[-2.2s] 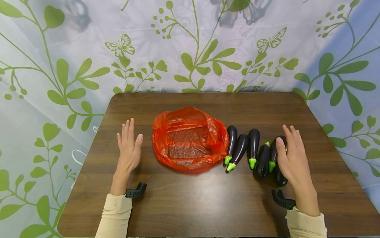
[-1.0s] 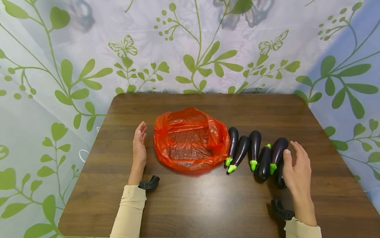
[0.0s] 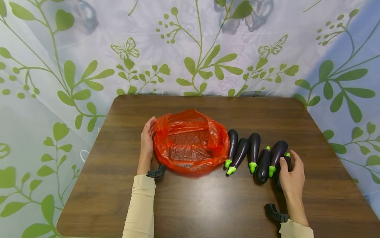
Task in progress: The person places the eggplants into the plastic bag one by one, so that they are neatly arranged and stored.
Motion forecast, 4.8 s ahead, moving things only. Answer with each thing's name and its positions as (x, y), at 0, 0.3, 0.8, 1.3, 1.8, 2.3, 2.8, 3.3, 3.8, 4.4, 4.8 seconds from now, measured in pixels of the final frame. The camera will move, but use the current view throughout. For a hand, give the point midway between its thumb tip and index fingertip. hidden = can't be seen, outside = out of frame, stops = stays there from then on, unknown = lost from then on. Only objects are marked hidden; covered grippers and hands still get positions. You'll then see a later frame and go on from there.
dark purple eggplant with green stem: (283, 171) (283, 171) (283, 171) (283, 171) (276, 168) stops

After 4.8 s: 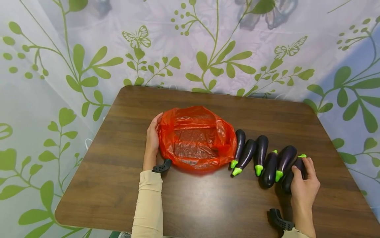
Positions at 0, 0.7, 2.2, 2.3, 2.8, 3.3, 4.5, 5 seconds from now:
dark purple eggplant with green stem: (293, 175) (295, 168) (287, 153) (286, 152) (281, 151) (277, 148) (263, 139) (254, 140)
right hand: (306, 162) (305, 156) (296, 139) (295, 139) (289, 137) (284, 134) (268, 126) (258, 127)

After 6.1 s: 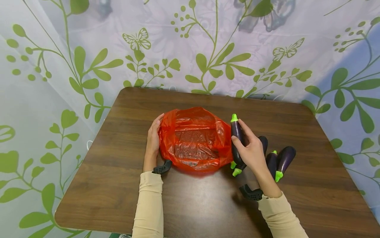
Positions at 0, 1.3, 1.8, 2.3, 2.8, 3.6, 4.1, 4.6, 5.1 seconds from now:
dark purple eggplant with green stem: (237, 139) (225, 138) (219, 139) (212, 140) (207, 142) (199, 142) (193, 142) (189, 141) (184, 142)
right hand: (239, 129) (225, 128) (220, 131) (213, 133) (207, 135) (199, 136) (193, 137) (187, 140) (186, 139)

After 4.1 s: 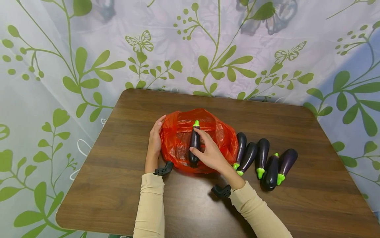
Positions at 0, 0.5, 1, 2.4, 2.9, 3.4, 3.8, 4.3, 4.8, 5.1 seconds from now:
dark purple eggplant with green stem: (195, 144) (190, 143) (185, 144) (181, 145) stops
right hand: (194, 139) (189, 142) (187, 141) (182, 142) stops

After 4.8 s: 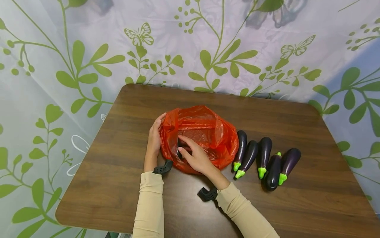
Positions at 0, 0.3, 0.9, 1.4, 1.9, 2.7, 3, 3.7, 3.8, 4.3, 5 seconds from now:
right hand: (180, 143) (182, 142) (190, 137) (197, 133) (202, 131) (213, 129) (218, 129) (231, 127) (233, 127) (239, 126) (247, 129)

